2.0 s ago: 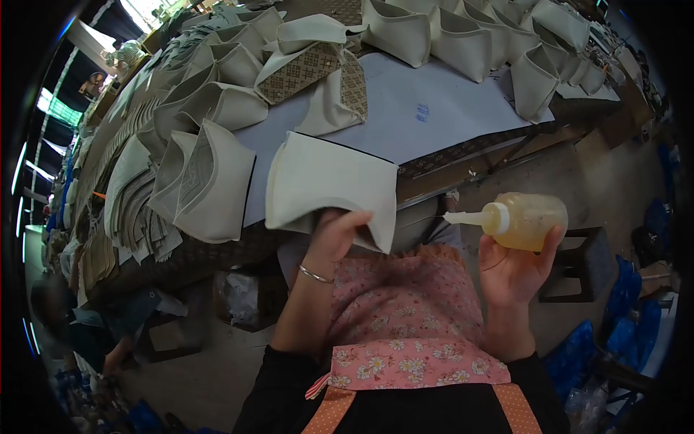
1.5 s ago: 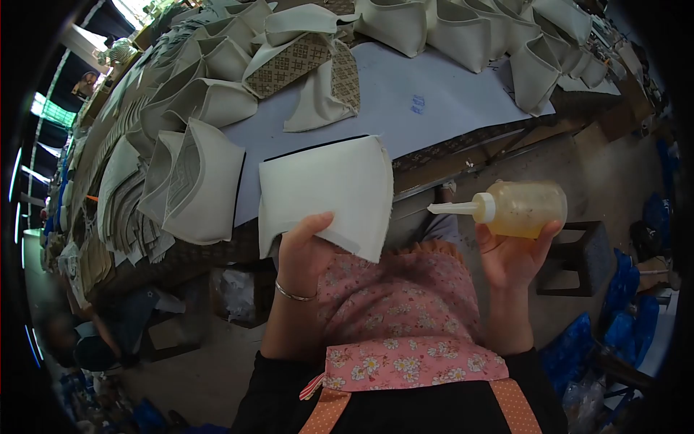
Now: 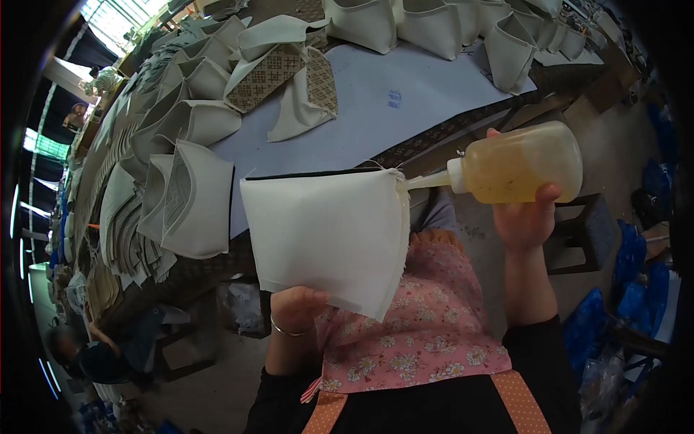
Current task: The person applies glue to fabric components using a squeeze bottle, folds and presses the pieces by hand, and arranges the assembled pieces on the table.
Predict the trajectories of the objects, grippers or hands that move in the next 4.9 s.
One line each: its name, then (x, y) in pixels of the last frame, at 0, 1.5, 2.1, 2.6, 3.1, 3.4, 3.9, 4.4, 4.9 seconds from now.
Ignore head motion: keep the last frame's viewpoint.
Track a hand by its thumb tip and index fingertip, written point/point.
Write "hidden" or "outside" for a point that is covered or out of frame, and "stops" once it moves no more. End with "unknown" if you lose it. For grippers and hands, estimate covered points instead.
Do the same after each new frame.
squeeze bottle of yellow glue: (518, 165) (481, 249) (513, 203) (534, 166) (531, 144) (520, 157) (527, 169) (529, 221) (521, 265)
cream fabric pouch with dark bottom edge: (327, 239) (324, 223) (307, 148) (350, 224) (358, 235) (359, 234) (361, 234) (361, 226) (352, 205)
left hand: (317, 293)/(325, 222) (326, 291)/(333, 215) (335, 182)/(319, 140) (342, 181)/(336, 184) (364, 207)/(356, 213) (360, 207)/(354, 210) (360, 202)/(355, 205) (345, 176)/(341, 185) (313, 150)/(313, 160)
right hand: (563, 192)/(523, 128) (523, 275)/(474, 200) (548, 197)/(510, 176) (589, 180)/(539, 128) (582, 169)/(540, 107) (570, 172)/(526, 117) (574, 193)/(532, 125) (573, 267)/(529, 159) (549, 323)/(516, 211)

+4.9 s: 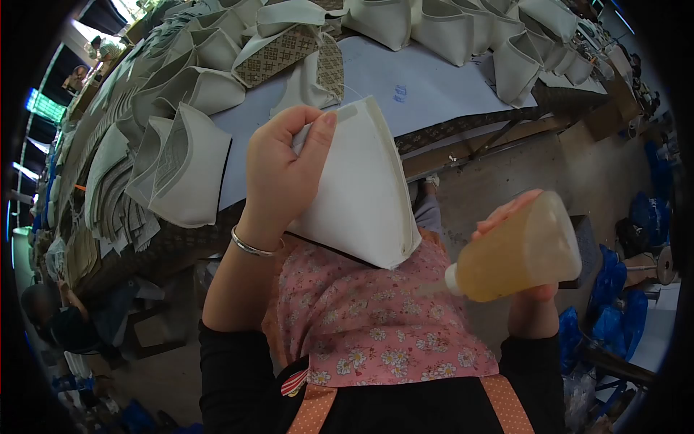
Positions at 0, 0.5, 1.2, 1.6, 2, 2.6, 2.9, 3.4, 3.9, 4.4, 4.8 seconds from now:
squeeze bottle of yellow glue: (517, 251) (580, 216) (567, 221) (561, 217) (535, 207) (525, 206) (523, 205) (522, 202) (495, 160) (486, 146) (485, 139)
cream fabric pouch with dark bottom edge: (351, 184) (432, 83) (440, 63) stops
cream fabric pouch: (291, 15) (291, 15) (295, 8) outside (292, 145) (292, 145) (297, 140) (320, 147) (336, 191) (339, 190) (341, 190)
left hand: (330, 119)/(326, 130) (441, 62)/(443, 50) (340, 37)/(343, 27) (237, 2)/(237, 7) (245, 162)/(239, 172) (299, 197)/(295, 183) (292, 172)/(294, 162) (314, 153)/(332, 143) (322, 199)/(347, 181) unknown
right hand: (543, 307)/(514, 201) (593, 220)/(579, 201) (579, 225)/(565, 207) (576, 219)/(557, 199) (552, 206)/(527, 190) (543, 205)/(519, 190) (543, 204)/(515, 190) (552, 212)/(518, 181) (525, 177)/(504, 141) (510, 156)/(498, 128) (508, 140)/(485, 125)

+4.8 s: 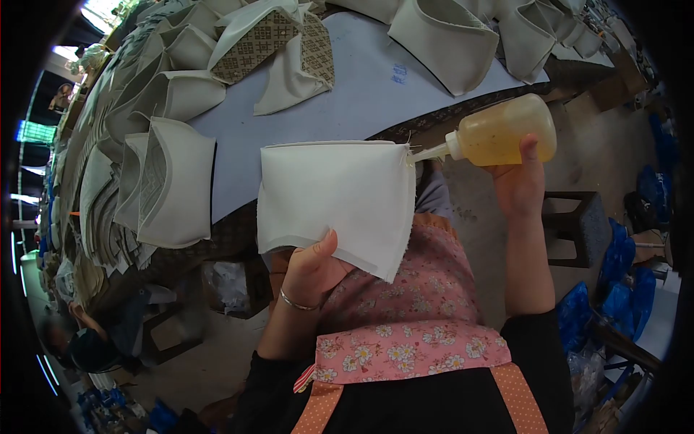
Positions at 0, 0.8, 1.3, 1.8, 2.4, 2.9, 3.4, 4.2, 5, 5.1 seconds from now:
squeeze bottle of yellow glue: (505, 132) (490, 202) (509, 176) (510, 219) (571, 204) (561, 169) (543, 174) (529, 268) (527, 196) (525, 189)
cream fabric pouch: (338, 204) (340, 202) (340, 205) (340, 192) (333, 226) (343, 245) (342, 247) (323, 195) (316, 169) (321, 181)
left hand: (334, 231)/(353, 190) (336, 231)/(361, 193) (337, 236)/(361, 192) (356, 281)/(366, 193) (341, 183)/(338, 173) (360, 219)/(356, 214) (354, 214)/(350, 209) (231, 144)/(241, 132) (311, 176)/(336, 161) (305, 191)/(340, 171)
right hand: (534, 138)/(504, 114) (523, 209)/(491, 173) (544, 179)/(506, 155) (552, 212)/(511, 184) (616, 226)/(579, 169) (605, 222)/(579, 126) (591, 216)/(554, 125) (558, 307)/(526, 216) (568, 199)/(527, 169) (564, 196)/(524, 162)

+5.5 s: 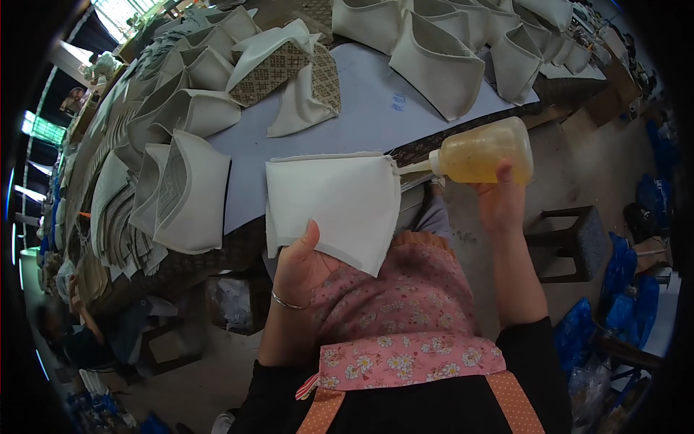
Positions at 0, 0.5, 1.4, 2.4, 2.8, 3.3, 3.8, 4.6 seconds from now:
squeeze bottle of yellow glue: (485, 153) (472, 147) (465, 183) (472, 167) (504, 197) (526, 198) (538, 176) (530, 166)
cream fabric pouch: (333, 208) (332, 208) (331, 206) (328, 207) (318, 151) (313, 133) (357, 231) (364, 241)
right hand: (509, 162)/(491, 136) (492, 156)/(480, 129) (494, 175)/(459, 166) (502, 164)/(466, 152) (540, 193)/(502, 171) (564, 197)/(526, 169) (585, 205)/(548, 143) (575, 187)/(538, 131)

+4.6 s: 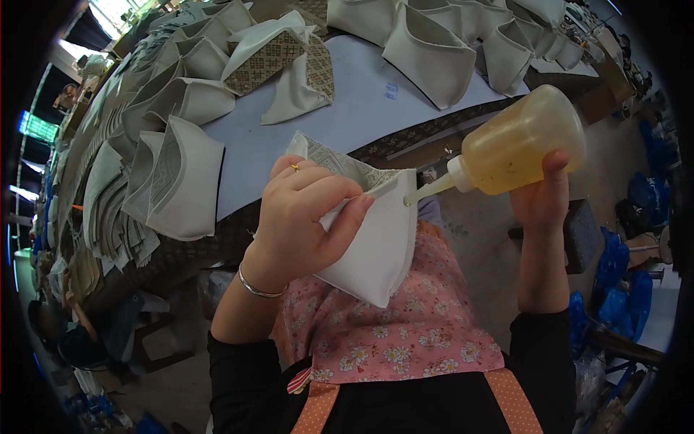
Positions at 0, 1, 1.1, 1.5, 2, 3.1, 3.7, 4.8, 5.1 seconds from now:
squeeze bottle of yellow glue: (520, 142) (530, 210) (529, 222) (548, 155) (544, 168) (559, 169) (556, 175) (518, 189) (489, 171)
cream fabric pouch: (358, 225) (348, 205) (347, 204) (355, 221) (362, 236) (382, 86) (379, 56) stops
cream pouch with patterned base: (300, 86) (300, 86) (300, 86) (300, 86) (300, 86) hidden (303, 84) (294, 172) (312, 192)
left hand: (357, 201)/(350, 203) (326, 158)/(322, 169) (320, 155)/(316, 166) (344, 186)/(337, 191) (353, 203)/(346, 209) (372, 57)/(379, 50) (284, 97)/(265, 89) (286, 179)/(305, 170) (301, 200)/(327, 187)
right hand: (565, 159)/(528, 111) (567, 251)/(540, 161) (564, 270)/(535, 173) (600, 183)/(552, 121) (581, 213)/(548, 116) (580, 183)/(563, 157) (575, 184)/(561, 163) (545, 194)/(515, 169) (525, 190)/(490, 151)

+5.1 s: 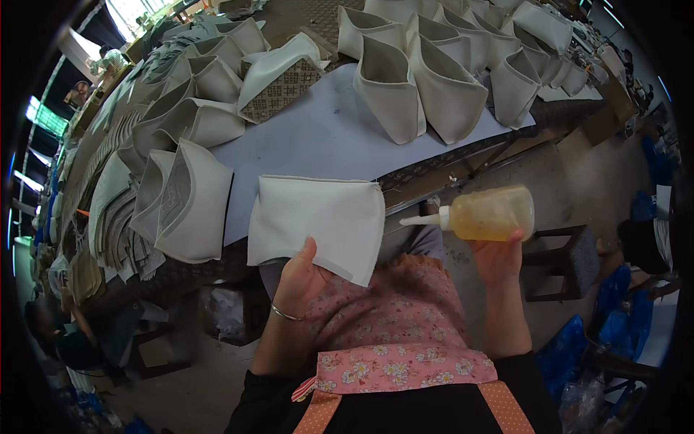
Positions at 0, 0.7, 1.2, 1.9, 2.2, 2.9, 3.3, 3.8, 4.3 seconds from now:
squeeze bottle of yellow glue: (490, 214) (454, 178) (455, 171) (449, 195) (449, 208) (443, 224) (488, 220) (530, 185) (510, 150)
cream pouch with patterned base: (319, 226) (323, 230) (326, 232) (328, 228) (327, 226) (323, 224) (294, 186) (320, 266) (326, 281)
left hand: (308, 236)/(333, 223) (319, 249)/(341, 233) (322, 250)/(345, 233) (320, 247)/(343, 225) (317, 245)/(343, 223) (318, 259)/(337, 219) (322, 217)/(309, 183) (318, 214)/(317, 217) (344, 238)/(334, 251)
right hand: (523, 234)/(493, 193) (473, 192)/(467, 161) (476, 177)/(462, 155) (476, 180)/(445, 177) (473, 197)/(445, 194) (473, 208)/(434, 211) (522, 209)/(490, 197) (582, 200)/(537, 151) (573, 170)/(521, 111)

